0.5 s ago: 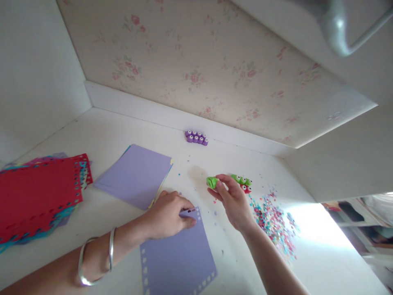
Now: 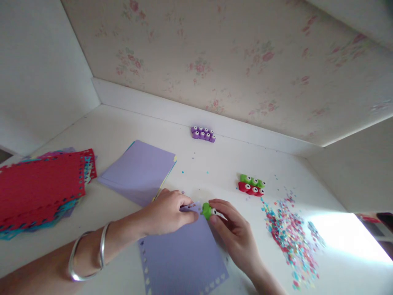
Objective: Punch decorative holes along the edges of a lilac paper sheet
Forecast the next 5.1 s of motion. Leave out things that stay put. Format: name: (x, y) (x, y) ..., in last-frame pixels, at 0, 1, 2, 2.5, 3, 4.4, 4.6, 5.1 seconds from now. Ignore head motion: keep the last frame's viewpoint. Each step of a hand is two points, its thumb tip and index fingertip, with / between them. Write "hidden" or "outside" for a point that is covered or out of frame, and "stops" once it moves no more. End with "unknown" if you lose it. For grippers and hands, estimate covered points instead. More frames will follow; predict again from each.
green craft punch: (208, 211) (205, 219) (201, 223) (201, 223) (201, 223) (223, 228) (234, 208) (240, 176)
lilac paper sheet with punched edges: (182, 257) (178, 258) (174, 257) stops
left hand: (196, 214)/(185, 221) (197, 215)/(189, 221) (180, 258)/(189, 228) (180, 256)/(188, 227) (186, 254)/(194, 230) (185, 242)/(191, 221) stops
right hand: (214, 216)/(210, 207) (206, 226)/(204, 219) (202, 222)/(218, 244) (202, 223)/(219, 243) (203, 224)/(220, 238) (228, 233)/(220, 232) (241, 210)/(233, 206) (243, 176)/(238, 176)

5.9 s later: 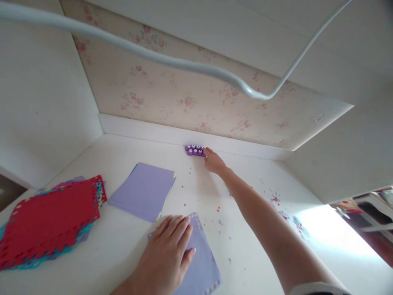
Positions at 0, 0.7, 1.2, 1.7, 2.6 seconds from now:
purple craft punch: (204, 153) (216, 209) (214, 230) (210, 233) (205, 245)
lilac paper sheet with punched edges: (183, 260) (185, 261) (186, 261) (182, 264) (180, 271)
left hand: (193, 247)/(195, 229) (191, 245)/(199, 232) (188, 243)/(199, 217) (190, 224)/(194, 213) (190, 227)/(195, 218)
right hand: (201, 159)/(201, 151) (220, 213)/(215, 204) (220, 235)/(215, 229) (215, 238)/(211, 232) (210, 245)/(208, 241)

